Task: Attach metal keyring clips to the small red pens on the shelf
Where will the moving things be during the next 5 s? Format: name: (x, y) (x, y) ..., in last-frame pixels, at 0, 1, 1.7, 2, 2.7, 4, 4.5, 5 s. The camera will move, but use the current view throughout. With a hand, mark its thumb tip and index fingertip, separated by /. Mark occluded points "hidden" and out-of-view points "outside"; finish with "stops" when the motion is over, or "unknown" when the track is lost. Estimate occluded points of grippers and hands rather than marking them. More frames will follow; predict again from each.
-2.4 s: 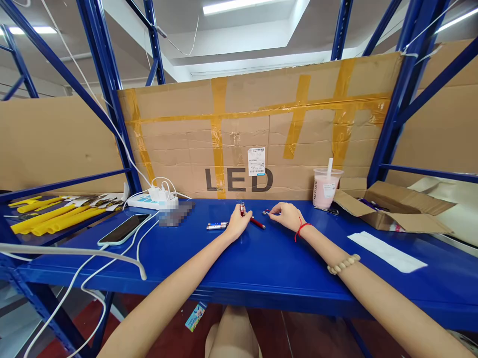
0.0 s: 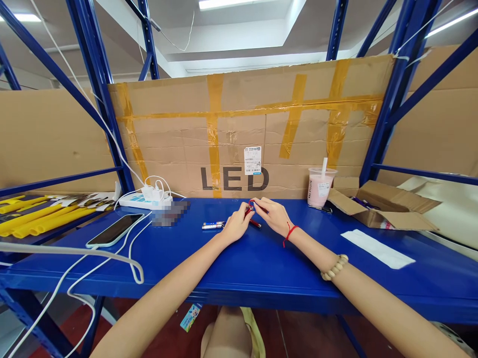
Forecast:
small red pen: (248, 209) (243, 208) (227, 210) (228, 219) hidden hidden (210, 221) (210, 221)
small red pen: (255, 224) (255, 224) (255, 224) (255, 224) (251, 220) (239, 210) (236, 205) (236, 206)
small red pen: hidden hidden hidden hidden (257, 217) hidden (277, 212) (277, 212)
metal keyring clip: (251, 203) (248, 204) (233, 213) (234, 218) hidden hidden hidden hidden
left hand: (253, 212)/(252, 212) (248, 207)/(249, 208) (224, 206)/(228, 209) (222, 217)/(225, 217) (235, 209)/(234, 210) (242, 210)/(239, 209) (238, 207)/(236, 207) (238, 207)/(236, 207)
right hand: (255, 206)/(250, 202) (254, 207)/(249, 202) (254, 212)/(249, 209) (254, 211)/(249, 212) (253, 225)/(251, 219) (251, 225)/(249, 209) (241, 231)/(240, 213) (241, 228)/(241, 214)

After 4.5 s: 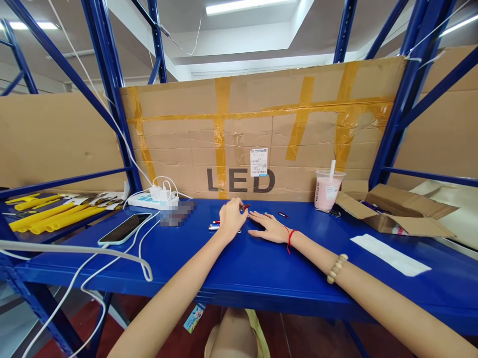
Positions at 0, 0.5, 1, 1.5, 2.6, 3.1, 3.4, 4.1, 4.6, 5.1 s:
left hand: (244, 208)/(242, 209) (244, 209)/(243, 209) (242, 210)/(242, 211) (248, 209)/(243, 211) (243, 209)/(244, 207) (244, 212)/(245, 209) (244, 211)/(247, 208) (250, 216)/(253, 213) stops
right hand: (248, 233)/(246, 215) (248, 230)/(247, 216) (254, 227)/(249, 215) (261, 222)/(251, 218) (263, 224)/(256, 217) (259, 225)/(257, 222) (258, 221)/(259, 223) (253, 215)/(252, 216) stops

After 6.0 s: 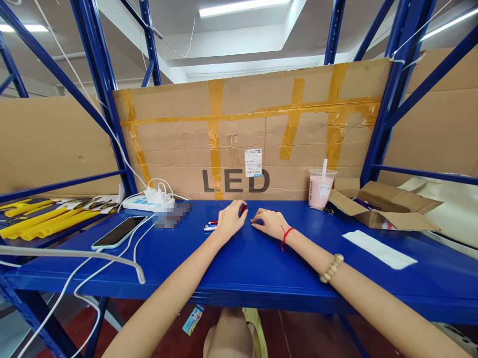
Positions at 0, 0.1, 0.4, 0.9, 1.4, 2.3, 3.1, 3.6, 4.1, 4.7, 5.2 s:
metal keyring clip: (252, 222) (252, 222) (253, 222) (253, 222) (253, 221) (252, 221) (252, 221) (252, 221) (253, 221) (253, 218) (257, 205)
right hand: (254, 224)/(252, 224) (254, 223)/(252, 222) (255, 224)/(255, 224) (255, 223)/(257, 225) (255, 224)/(256, 224) (253, 213)/(252, 213) (254, 222)/(251, 219) (255, 224)/(249, 225) (256, 224)/(251, 223) (256, 225)/(252, 220) (258, 206)/(255, 206)

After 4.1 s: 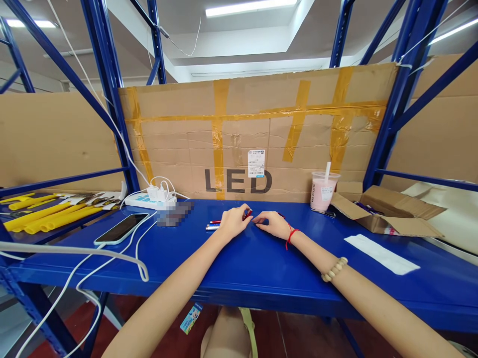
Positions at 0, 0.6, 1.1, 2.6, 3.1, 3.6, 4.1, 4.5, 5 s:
metal keyring clip: (255, 222) (254, 219) (259, 205) hidden hidden (254, 215) stops
right hand: (258, 225)/(252, 223) (257, 226)/(253, 221) (260, 206)/(257, 207) (255, 222)/(257, 216) (256, 222)/(255, 216) (262, 223)/(254, 216) (260, 224)/(254, 218) stops

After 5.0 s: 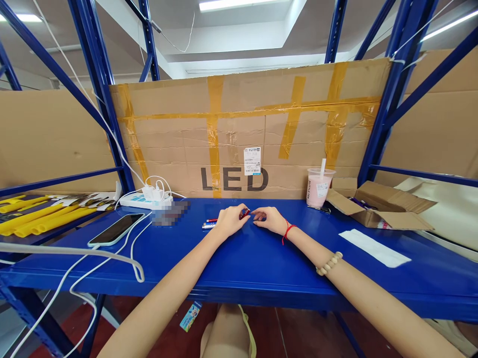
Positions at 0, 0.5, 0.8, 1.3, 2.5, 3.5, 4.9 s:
metal keyring clip: (252, 215) (251, 213) (251, 212) (250, 211) (251, 211) (252, 210) (256, 203)
right hand: (254, 223)/(250, 215) (252, 231)/(248, 215) (257, 227)/(251, 220) (257, 219)/(250, 213) (256, 215)/(246, 205) (254, 211)/(251, 197) (258, 205)/(251, 202)

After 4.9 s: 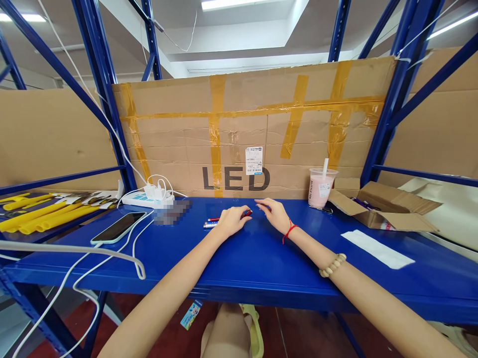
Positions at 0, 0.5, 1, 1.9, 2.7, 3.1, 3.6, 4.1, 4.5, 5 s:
metal keyring clip: (257, 203) (253, 206) (257, 211) (257, 209) (255, 207) (254, 208) (254, 210) stops
right hand: (259, 204)/(252, 202) (254, 207)/(254, 206) (256, 212)/(258, 215) (257, 210)/(260, 215) (260, 199)/(259, 204) (259, 201)/(258, 204) (258, 204)/(257, 204) (256, 206)/(254, 203) stops

